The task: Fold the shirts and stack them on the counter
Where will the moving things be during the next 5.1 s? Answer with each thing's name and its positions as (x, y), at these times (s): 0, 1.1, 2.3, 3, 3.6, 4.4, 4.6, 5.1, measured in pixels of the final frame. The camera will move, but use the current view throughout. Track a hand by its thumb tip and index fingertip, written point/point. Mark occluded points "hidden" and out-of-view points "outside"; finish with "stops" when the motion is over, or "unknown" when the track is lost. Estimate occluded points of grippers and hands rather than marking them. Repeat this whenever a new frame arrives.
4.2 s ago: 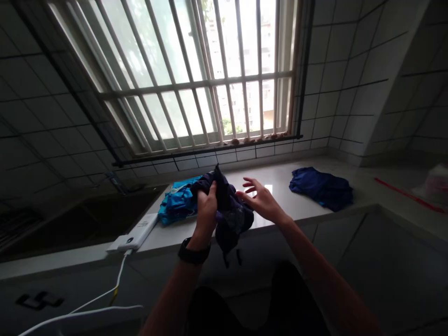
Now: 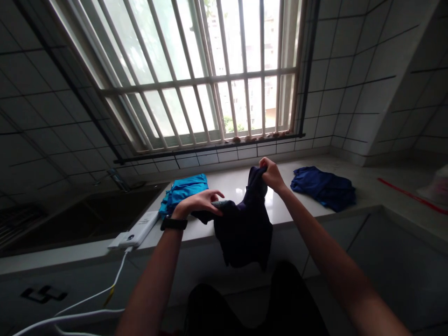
dark purple shirt with patterned shoulders: (244, 224) (273, 217) (244, 222) (250, 222) (249, 221) stops
left hand: (222, 213)/(223, 199) (277, 231)/(273, 225) (214, 200)/(216, 194) (206, 187)/(212, 184) (235, 202)/(234, 197) stops
right hand: (260, 172)/(261, 168) (269, 167)/(267, 159) (258, 194)/(262, 190) (256, 191)/(260, 187) (259, 191)/(261, 186) (261, 197)/(261, 191) (261, 197)/(260, 192) (290, 190)/(290, 188)

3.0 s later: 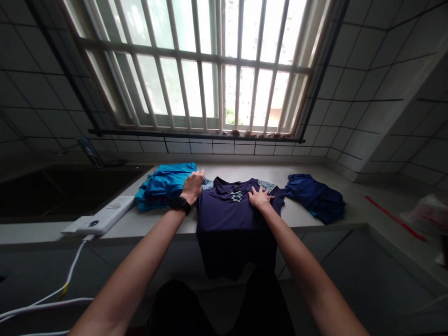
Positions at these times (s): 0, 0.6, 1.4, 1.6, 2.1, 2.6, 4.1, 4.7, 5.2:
left hand: (195, 178)/(202, 176) (224, 199)/(223, 193) stops
right hand: (248, 191)/(252, 187) (250, 191)/(254, 187) (252, 198)/(252, 192) (252, 198)/(252, 192) (282, 195)/(283, 193) unknown

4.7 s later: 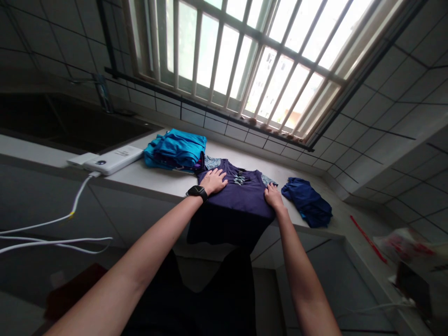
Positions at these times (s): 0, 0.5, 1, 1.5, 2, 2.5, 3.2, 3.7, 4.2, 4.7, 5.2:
left hand: (226, 180)/(226, 174) (225, 180)/(225, 174) (225, 181)/(225, 175) (225, 181)/(226, 175) (226, 181)/(226, 175) (224, 181)/(224, 174) (223, 181)/(223, 175) (204, 157)/(201, 154) (224, 167)/(221, 167) (222, 180)/(226, 174) (223, 180)/(225, 177)
right hand: (266, 189)/(266, 183) (275, 190)/(280, 184) unknown

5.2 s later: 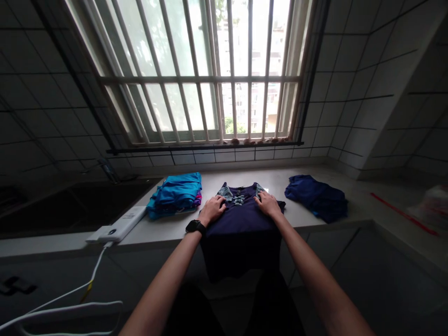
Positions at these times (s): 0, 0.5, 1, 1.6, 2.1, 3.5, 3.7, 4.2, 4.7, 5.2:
left hand: (225, 204)/(227, 201) (217, 203)/(223, 203) (210, 202)/(213, 201) (223, 204)/(225, 202) (223, 205)/(224, 202) (223, 203)/(225, 203) (218, 199)/(220, 199) (219, 199)/(220, 199) (221, 184)/(222, 181) (216, 185)/(217, 188)
right hand: (255, 197)/(257, 195) (258, 199)/(258, 196) (262, 199)/(261, 199) (262, 199)/(261, 199) (262, 199)/(260, 199) (259, 196)/(260, 199) (263, 194)/(263, 193) (255, 195)/(255, 192) (244, 184)/(248, 184) (251, 186)/(255, 187)

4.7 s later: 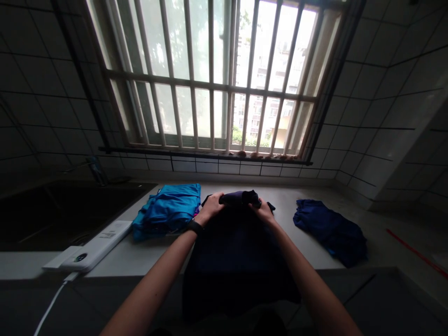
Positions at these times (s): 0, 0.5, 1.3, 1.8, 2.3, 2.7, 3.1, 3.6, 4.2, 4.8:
dark purple shirt with patterned shoulders: (239, 250) (242, 248) (243, 248) (243, 240) (239, 242) (241, 250) (242, 246) (242, 232) (243, 225) (243, 225)
left hand: (225, 202)/(226, 198) (220, 205)/(220, 207) (209, 239)/(222, 234) (214, 219)/(221, 215) (203, 241)/(212, 235) (197, 264)/(209, 254) (211, 278)/(220, 250) (205, 248)/(220, 245) (215, 235)/(221, 232) (203, 239)/(214, 235)
right hand: (250, 204)/(254, 205) (259, 209)/(264, 210) (273, 235)/(263, 230) (265, 218)/(265, 217) (279, 255)/(281, 251) (294, 279)/(277, 266) (277, 248)/(283, 250) (279, 224)/(276, 218) (277, 220)/(275, 217) (283, 221)/(280, 218)

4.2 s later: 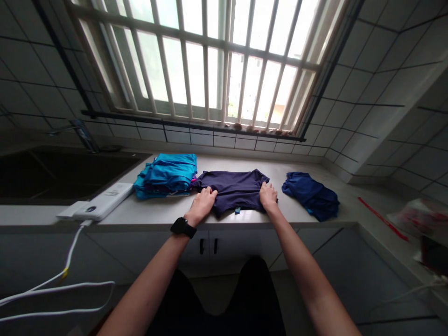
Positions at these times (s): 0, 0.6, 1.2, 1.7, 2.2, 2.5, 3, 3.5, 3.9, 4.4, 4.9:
dark purple shirt with patterned shoulders: (235, 191) (236, 191) (235, 191) (235, 193) (239, 192) (237, 194) (239, 195) (239, 200) (236, 187) (233, 194) (230, 194)
left hand: (211, 198)/(215, 197) (199, 200)/(209, 198) (203, 205)/(210, 201) (220, 204)/(221, 195) (215, 193)/(214, 192) (214, 200)/(212, 199) (221, 217)/(222, 204) (205, 218)/(210, 218) (213, 171)/(212, 164) (216, 198)/(216, 190) (209, 194)/(202, 188)
right hand: (266, 187)/(264, 186) (271, 188)/(269, 187) (264, 187)/(259, 187) (255, 186)/(263, 184) (263, 182)/(259, 179) (250, 187)/(250, 180) (250, 204)/(247, 192) (260, 221)/(251, 217) (265, 178)/(260, 168) (248, 202)/(244, 194) (249, 193)/(258, 195)

